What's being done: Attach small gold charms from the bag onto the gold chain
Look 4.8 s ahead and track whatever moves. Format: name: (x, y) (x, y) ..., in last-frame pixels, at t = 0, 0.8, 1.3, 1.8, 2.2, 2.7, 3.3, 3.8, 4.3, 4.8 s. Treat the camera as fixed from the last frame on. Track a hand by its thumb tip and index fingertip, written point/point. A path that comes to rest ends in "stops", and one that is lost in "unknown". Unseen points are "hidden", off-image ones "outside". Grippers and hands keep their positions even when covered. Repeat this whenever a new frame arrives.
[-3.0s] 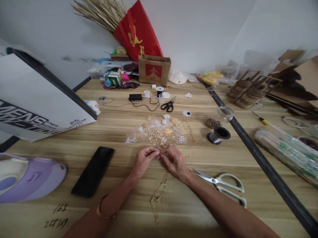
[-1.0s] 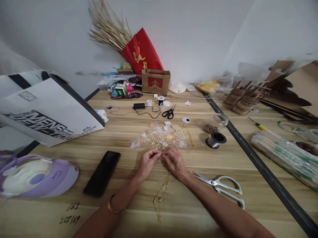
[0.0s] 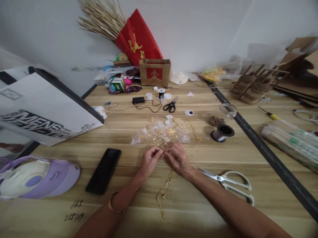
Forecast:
gold chain with charms: (164, 190) (166, 186) (167, 185) (167, 184) (167, 184) (167, 184) (167, 184) (168, 182) (169, 181) (169, 179)
left hand: (163, 151)/(163, 155) (157, 146)/(157, 146) (157, 150)/(161, 149) (155, 150)/(157, 152) (155, 150)/(157, 152) (161, 148)/(161, 149) stops
right hand: (166, 153)/(164, 154) (176, 143)/(175, 145) (175, 143)/(175, 146) (174, 144)/(173, 146) stops

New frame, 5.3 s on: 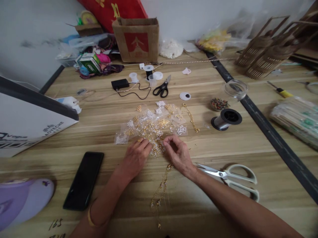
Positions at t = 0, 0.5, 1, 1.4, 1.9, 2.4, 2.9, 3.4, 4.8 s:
gold chain with charms: (161, 192) (160, 193) (160, 195) (161, 195) (160, 200) stops
small gold charm: hidden hidden (153, 145) (151, 145) (153, 151) (155, 152) stops
left hand: (150, 148)/(149, 153) (150, 148)/(149, 152) (152, 147)/(151, 150) (151, 145)/(152, 146) (153, 152)/(153, 152) (154, 155)/(154, 151) stops
right hand: (165, 143)/(164, 145) (169, 138)/(170, 141) (169, 138)/(169, 141) (168, 140)/(168, 142) (164, 151)/(162, 153) (161, 157)/(159, 158) stops

